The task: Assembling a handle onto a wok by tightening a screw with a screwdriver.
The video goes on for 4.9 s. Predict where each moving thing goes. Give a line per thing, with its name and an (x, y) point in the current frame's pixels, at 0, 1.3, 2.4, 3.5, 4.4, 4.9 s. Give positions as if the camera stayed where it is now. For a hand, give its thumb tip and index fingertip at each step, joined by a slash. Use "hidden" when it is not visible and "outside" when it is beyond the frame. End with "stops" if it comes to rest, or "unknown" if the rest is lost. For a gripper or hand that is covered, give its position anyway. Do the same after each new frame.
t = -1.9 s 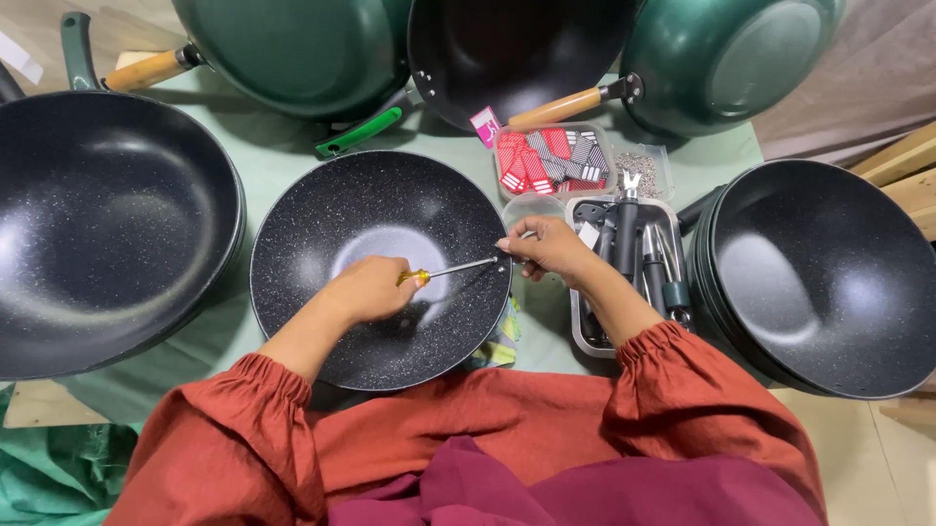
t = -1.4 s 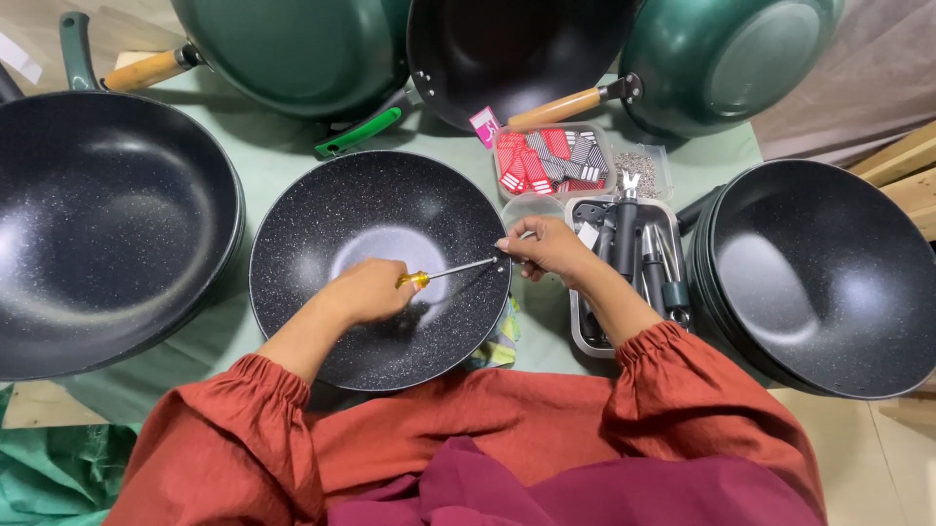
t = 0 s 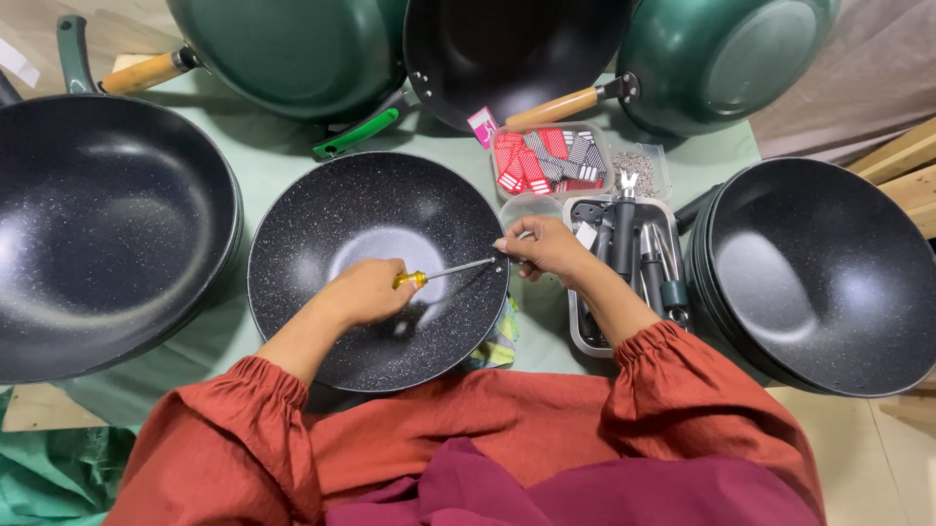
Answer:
left hand: (416, 288)/(403, 290) (416, 289)/(403, 274) (413, 286)/(404, 279) (412, 278)/(406, 284) (412, 286)/(409, 270) (406, 281)/(399, 266)
right hand: (498, 245)/(506, 242) (500, 245)/(507, 242) (499, 245)/(506, 242) (498, 245)/(505, 241) (499, 243)/(505, 243) (535, 227)/(538, 222)

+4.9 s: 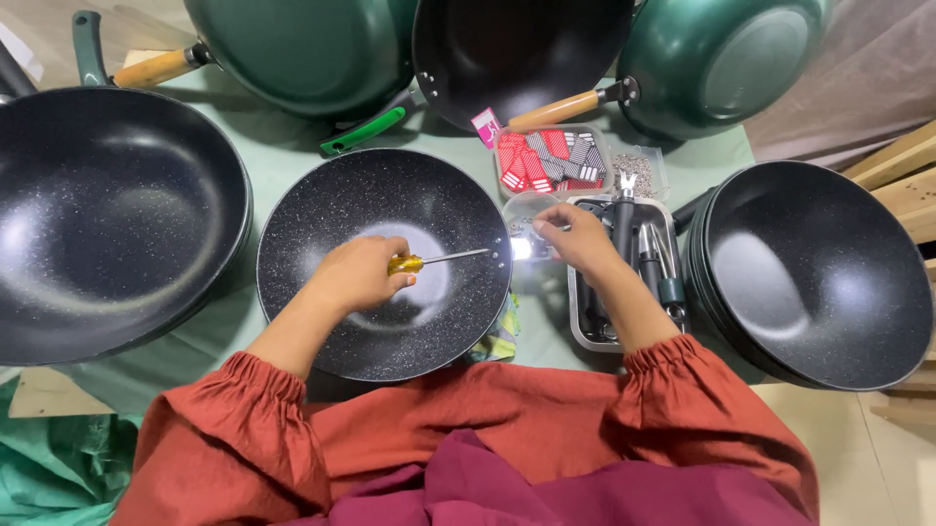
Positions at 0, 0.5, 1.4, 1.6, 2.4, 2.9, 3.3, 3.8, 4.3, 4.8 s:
right hand: (535, 226)/(538, 221) (541, 254)/(533, 234) (513, 266)/(512, 234) stops

